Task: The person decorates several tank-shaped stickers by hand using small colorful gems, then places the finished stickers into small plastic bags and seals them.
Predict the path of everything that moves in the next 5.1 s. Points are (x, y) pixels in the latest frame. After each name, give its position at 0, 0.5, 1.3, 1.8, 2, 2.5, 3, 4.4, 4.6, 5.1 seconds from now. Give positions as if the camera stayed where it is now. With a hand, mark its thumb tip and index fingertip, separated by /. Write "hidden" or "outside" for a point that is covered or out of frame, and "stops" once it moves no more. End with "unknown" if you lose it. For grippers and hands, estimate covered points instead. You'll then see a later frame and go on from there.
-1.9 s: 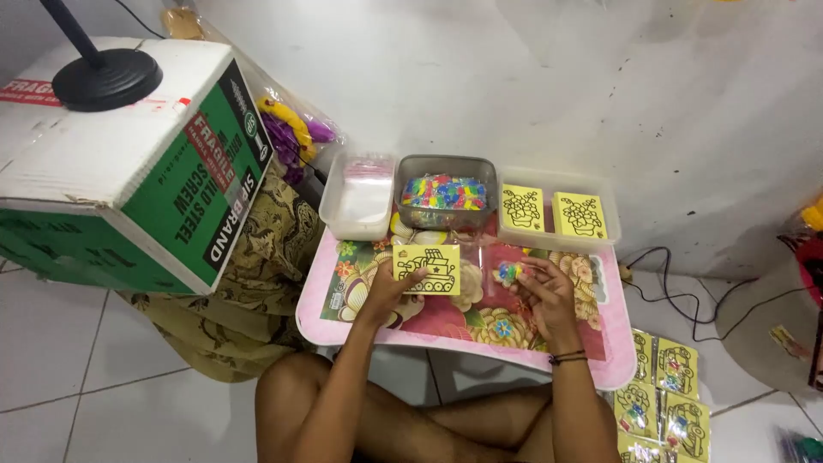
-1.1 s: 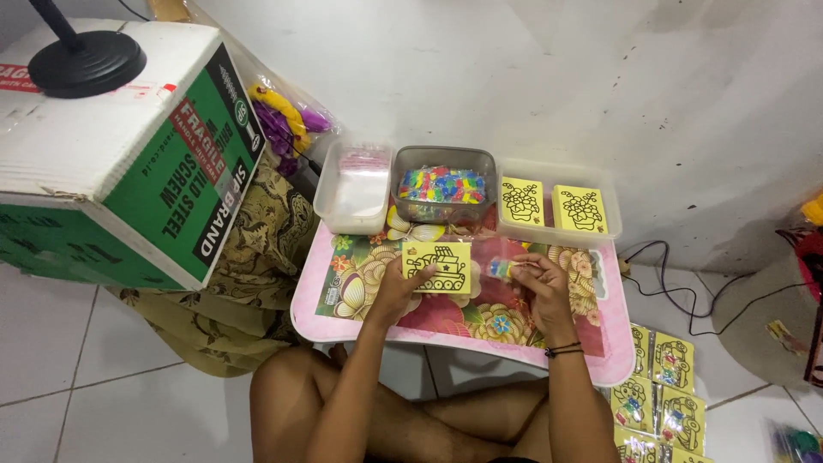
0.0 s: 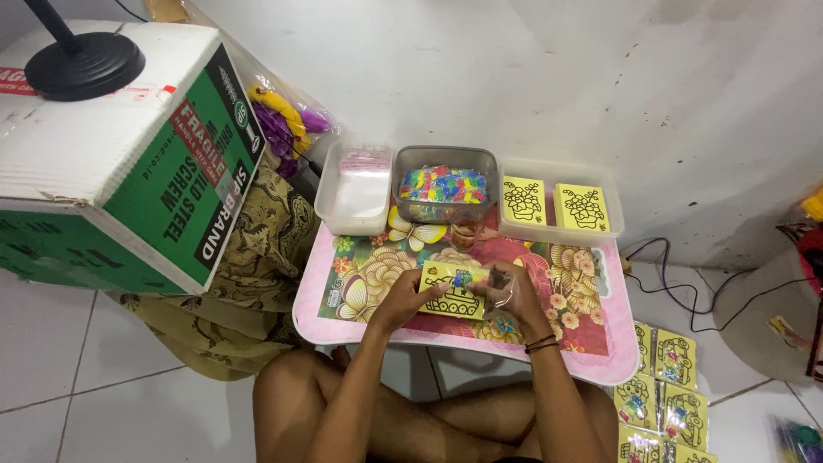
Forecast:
small packet of colorful gems: (460, 279) (460, 276) (454, 279) (453, 280) (451, 280) (447, 273) (436, 264) (441, 270) stops
left hand: (445, 287)/(442, 293) (448, 287)/(439, 293) (447, 287)/(435, 302) (451, 289)/(440, 305) (450, 289)/(438, 305) (446, 282)/(441, 296) (431, 270)/(430, 284) stops
right hand: (470, 285)/(481, 273) (473, 292)/(475, 277) (476, 293)/(476, 280) (466, 293)/(478, 287) (470, 290)/(483, 289) (489, 271)/(489, 278) (517, 256)/(505, 265) (480, 243)/(476, 239) (482, 243)/(475, 238) (493, 226)/(487, 222)

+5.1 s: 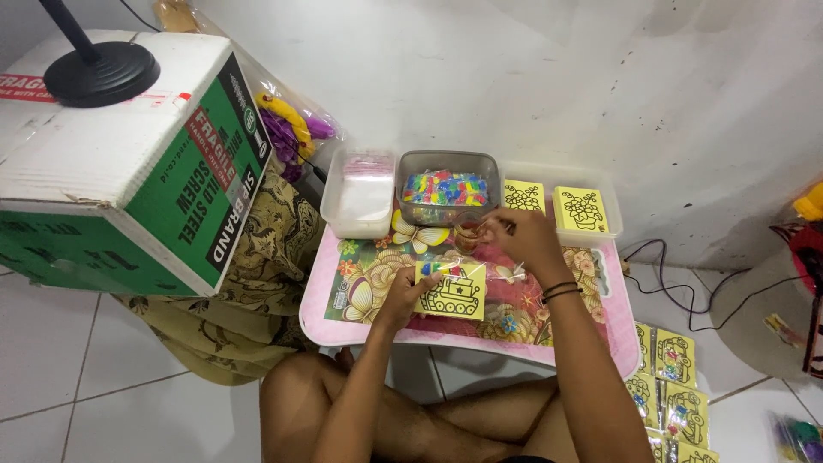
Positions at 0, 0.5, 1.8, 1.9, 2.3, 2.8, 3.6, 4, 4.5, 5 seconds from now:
right hand: (492, 225)/(487, 222) (517, 262)/(521, 260) (519, 263)/(527, 264) (523, 263)/(530, 263) (536, 261)/(530, 253) (540, 254)/(533, 248) (528, 259)/(523, 258) (526, 261)/(522, 259) (521, 270)/(517, 264) (525, 269)/(515, 261)

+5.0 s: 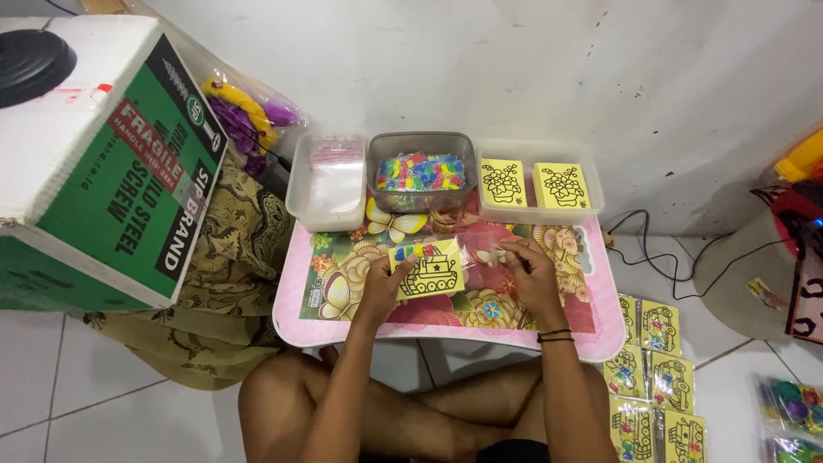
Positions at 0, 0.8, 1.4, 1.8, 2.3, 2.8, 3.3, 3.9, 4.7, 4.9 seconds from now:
yellow tank card in clear plastic bag: (428, 269) (432, 278) (435, 282) (430, 277) (430, 276) (429, 276) (427, 264) (456, 276) (447, 267) (445, 267)
small packet of colorful gems: (414, 252) (420, 261) (425, 266) (421, 262) (419, 262) (419, 261) (412, 253) (447, 288) (441, 279) (441, 279)
left hand: (412, 257)/(411, 273) (418, 265)/(416, 280) (430, 285)/(427, 283) (426, 283)/(421, 279) (426, 281)/(420, 277) (425, 281)/(421, 275) (421, 271)/(418, 274) (429, 284)/(433, 265) (426, 278)/(423, 263) (424, 277)/(422, 262)
right hand: (506, 255)/(495, 248) (475, 279)/(479, 268) (453, 290)/(453, 279) (462, 278)/(463, 269) (459, 281)/(457, 272) (461, 279)/(449, 277) (466, 279)/(495, 225) (486, 260)/(508, 223) (473, 283)/(484, 229) (472, 285)/(482, 231)

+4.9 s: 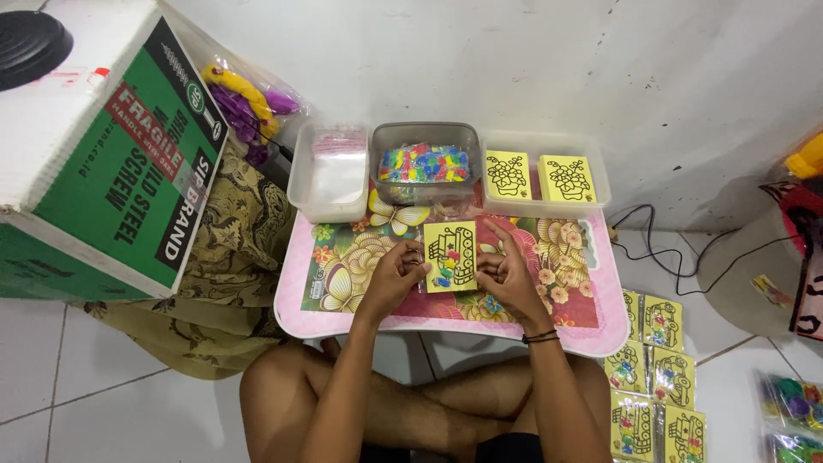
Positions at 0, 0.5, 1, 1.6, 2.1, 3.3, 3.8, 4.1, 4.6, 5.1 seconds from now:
yellow tank card in clear plastic bag: (450, 257) (452, 258) (456, 269) (455, 280) (456, 283) (460, 279) (456, 281) (452, 278) stops
small packet of colorful gems: (445, 269) (447, 271) (449, 283) (450, 294) stops
left hand: (428, 267)/(426, 252) (429, 268)/(428, 254) (431, 266)/(434, 258) (429, 269)/(430, 234) (426, 257)/(431, 246) (420, 258)/(425, 247) (436, 275)/(442, 264) (448, 265)/(447, 242) (450, 269)/(447, 243) (438, 252)/(434, 239)
right hand: (476, 275)/(488, 221) (473, 274)/(484, 222) (476, 274)/(481, 224) (480, 272)/(477, 236) (475, 268)/(473, 247) (483, 254)/(482, 251) (475, 254)/(479, 239) (459, 262)/(456, 239) stops

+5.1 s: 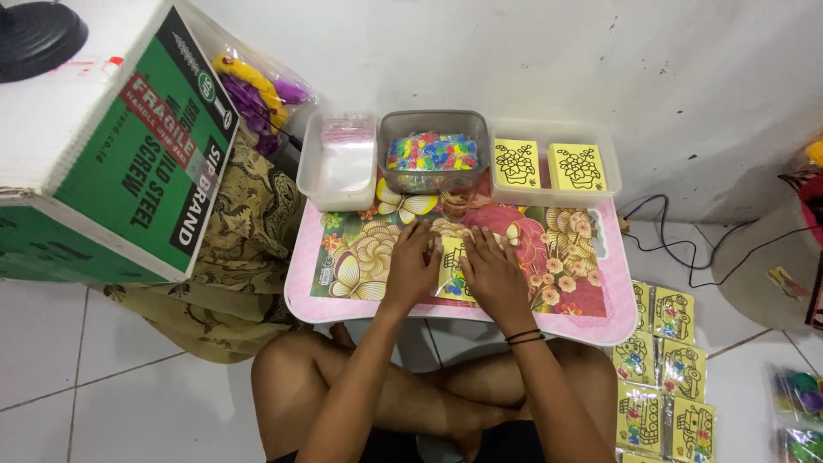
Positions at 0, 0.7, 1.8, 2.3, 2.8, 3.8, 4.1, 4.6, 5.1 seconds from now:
yellow tank card in clear plastic bag: (457, 269) (465, 275) (473, 256) (471, 253) (477, 246) (482, 244) (482, 243) (490, 240) (497, 246)
small packet of colorful gems: (454, 286) (461, 289) (468, 269) (466, 267) (472, 258) (475, 256) (476, 256) (482, 253) (488, 257)
left hand: (443, 246)/(440, 233) (444, 254)/(445, 231) (447, 245)/(444, 236) (447, 243)/(441, 235) (443, 245)/(441, 224) (448, 245)/(450, 243) (447, 248)/(447, 250) (444, 248)/(450, 248) (453, 252)/(454, 250)
right hand: (460, 258)/(465, 233) (460, 265)/(483, 221) (498, 240)/(501, 223) (493, 249)/(510, 216) (499, 243)/(516, 218) (504, 241)/(520, 217) (504, 241)/(521, 217) (511, 238)/(528, 214) (518, 245)/(536, 221)

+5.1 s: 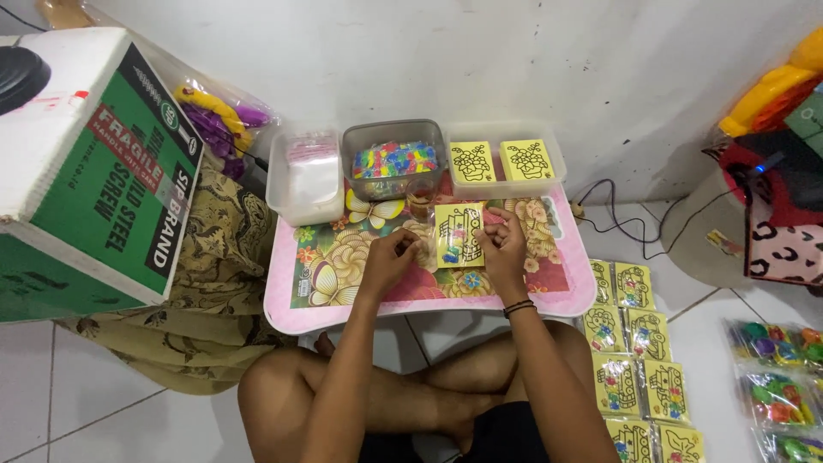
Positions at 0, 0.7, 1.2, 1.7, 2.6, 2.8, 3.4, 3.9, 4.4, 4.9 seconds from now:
yellow tank card in clear plastic bag: (459, 235) (632, 268) (663, 315) (648, 326) stops
small packet of colorful gems: (453, 247) (620, 282) (652, 327) (638, 337) hidden hidden hidden hidden hidden hidden
left hand: (419, 245)/(421, 244) (413, 242)/(414, 244) (405, 244)/(406, 245) (397, 243)/(396, 240) (395, 241)/(395, 240) (396, 240)/(395, 239) (395, 239)/(394, 237) (394, 239)/(394, 237) (396, 241)/(397, 239) (403, 241)/(405, 241)
right hand: (478, 233)/(491, 209) (655, 269)/(672, 253) (681, 321)/(699, 311) (666, 335)/(674, 325) (614, 315)/(616, 310) (603, 320)/(610, 319) (573, 320)/(590, 302) (575, 319)/(586, 306) (574, 316)/(597, 292) (562, 226)/(588, 191)

